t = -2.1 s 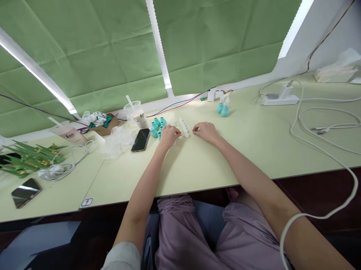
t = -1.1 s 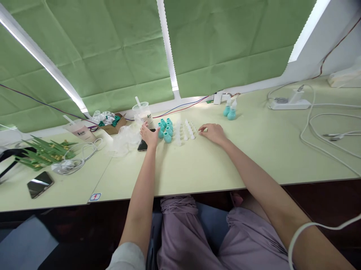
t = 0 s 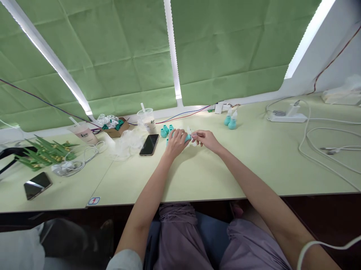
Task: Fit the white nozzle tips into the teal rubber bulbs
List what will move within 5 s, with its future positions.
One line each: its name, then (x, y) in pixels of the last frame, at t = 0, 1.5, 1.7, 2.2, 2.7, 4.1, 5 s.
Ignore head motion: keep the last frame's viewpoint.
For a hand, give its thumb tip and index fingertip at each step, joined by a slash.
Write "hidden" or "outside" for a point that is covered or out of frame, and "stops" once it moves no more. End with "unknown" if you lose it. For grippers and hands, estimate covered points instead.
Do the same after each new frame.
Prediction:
teal rubber bulb: (187, 138) (160, 136) (162, 138) stops
translucent white nozzle: (193, 137) (204, 131) (203, 132) (201, 136) (199, 137) (191, 137) (191, 137)
left hand: (190, 140)/(188, 136) (160, 134)/(158, 133) (162, 136)/(160, 134) (162, 136)/(161, 134) (163, 137)/(161, 134) (191, 139)/(192, 136) (191, 138)/(189, 135)
right hand: (191, 136)/(190, 137) (203, 130)/(204, 127) (202, 132)/(202, 128) (198, 135)/(196, 130) (197, 136)/(195, 132) (191, 140)/(192, 134) (194, 135)/(194, 138)

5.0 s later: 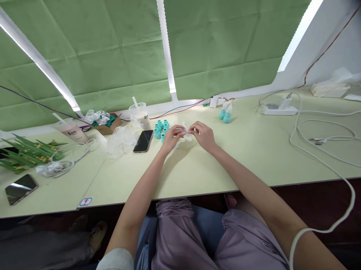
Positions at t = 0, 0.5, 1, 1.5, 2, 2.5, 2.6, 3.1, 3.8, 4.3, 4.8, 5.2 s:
translucent white nozzle: (186, 132) (183, 131) (169, 128) (163, 129) (163, 130) (166, 130) (166, 131) (167, 143) (173, 145) (179, 149) stops
small white nozzle tip: (188, 131) (192, 126) (191, 132) (183, 140) (188, 141) (192, 143) stops
left hand: (186, 133)/(184, 130) (183, 132)/(184, 129) (169, 129)/(169, 126) (164, 129)/(164, 126) (164, 129)/(164, 128) (167, 131)/(166, 130) (167, 131)/(166, 131) (167, 145)/(165, 141) (172, 145)/(172, 142) (178, 151)/(178, 147) (177, 141)/(176, 138) (149, 129)/(151, 129)
right hand: (189, 129)/(189, 133) (191, 124)/(192, 128) (189, 132)/(190, 133) (186, 137)/(182, 137) (187, 137)/(187, 140) (193, 140)/(192, 142) (194, 140)/(192, 140) (183, 139)/(184, 140) (183, 140)/(182, 140) (182, 137)/(183, 136) (210, 115)/(208, 114) (225, 119)/(229, 109)

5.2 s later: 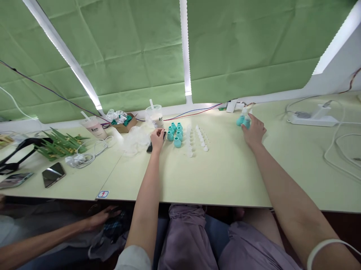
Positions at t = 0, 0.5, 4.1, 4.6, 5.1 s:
teal rubber bulb: (246, 123) (242, 129) (161, 141) (167, 140) (167, 141)
translucent white nozzle: (248, 119) (248, 120) (163, 137) (170, 135) (170, 136)
small white nozzle tip: hidden (252, 118) (225, 137) stops
left hand: (163, 131)/(165, 131) (163, 130)/(165, 131) (164, 137)/(162, 135) (171, 137)/(168, 135) (171, 137)/(168, 136)
right hand: (244, 126)/(249, 116) (248, 121)/(251, 116) (335, 217)/(293, 193) unknown

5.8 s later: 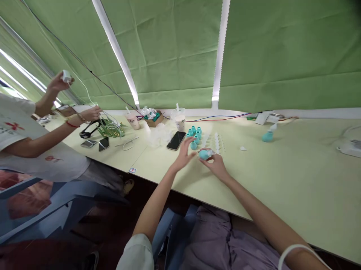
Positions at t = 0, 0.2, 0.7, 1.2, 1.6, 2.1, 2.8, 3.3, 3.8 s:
black smartphone: (176, 140) (178, 138) (178, 138) (172, 163) (169, 171) (169, 171) (169, 171) (169, 171) (171, 169)
teal rubber bulb: (204, 154) (212, 149) (208, 151) (208, 152) (207, 153) (205, 155) stops
translucent white nozzle: (210, 153) (220, 148) (214, 150) (215, 152) (215, 152) (212, 156) (213, 158) (213, 157) (210, 159)
left hand: (195, 148)/(194, 140) (179, 142)/(173, 138) (183, 138)/(176, 135) (177, 164)/(168, 153) (172, 162)/(164, 153) (171, 163)/(172, 154) (160, 167)/(162, 164) (168, 170)/(162, 159) (176, 169)/(167, 155)
right hand: (200, 157)/(200, 151) (207, 151)/(210, 145) (204, 154)/(206, 147) (203, 155)/(206, 149) (202, 156)/(205, 150) (201, 158)/(204, 152) stops

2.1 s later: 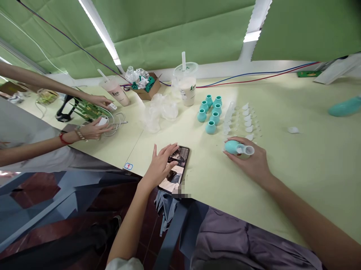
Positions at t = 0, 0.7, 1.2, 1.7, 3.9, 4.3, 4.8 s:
black smartphone: (175, 170) (175, 170) (175, 170) (179, 164) (176, 126) stops
teal rubber bulb: (232, 147) (232, 148) (233, 147) (230, 148) (265, 155) (272, 136) (239, 140)
translucent white nozzle: (246, 150) (247, 152) (248, 152) (241, 154) (278, 159) (284, 137) (248, 138)
left hand: (178, 161)/(179, 145) (163, 170)/(166, 165) (175, 171)/(165, 156) (185, 165)/(171, 148) (265, 160)/(268, 150) (278, 140)/(281, 129) (246, 137)/(245, 128)
right hand: (226, 152)/(229, 142) (226, 152)/(228, 143) (226, 152)/(228, 143) (227, 153)/(226, 143) (276, 155)/(277, 140) (282, 144)/(275, 135) (254, 143)/(248, 137)

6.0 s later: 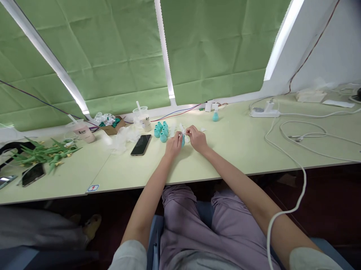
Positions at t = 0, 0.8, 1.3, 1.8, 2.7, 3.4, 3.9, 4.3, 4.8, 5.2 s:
teal rubber bulb: (183, 140) (179, 138) (178, 137) (164, 131) (172, 134) (175, 135) (170, 133) (154, 134) (154, 138) (154, 138)
translucent white nozzle: (184, 133) (178, 133) (177, 132) hidden hidden (180, 129) (194, 121) (174, 143) (176, 148) (175, 149)
left hand: (182, 135)/(183, 136) (179, 134)/(179, 133) (178, 133)/(177, 131) (162, 130)/(163, 128) (172, 130)/(171, 129) (179, 134)/(176, 131) (173, 131)/(170, 131) (156, 132)/(153, 131) (157, 136)/(154, 136) (156, 137)/(153, 135)
right hand: (187, 131)/(186, 134) (199, 122)/(198, 124) (193, 137)/(193, 138) (181, 138)/(181, 140) (180, 134)/(180, 137) (178, 131)/(178, 128) (189, 121)/(190, 119) (176, 144)/(173, 140) (175, 152)/(175, 146) (174, 152)/(173, 145)

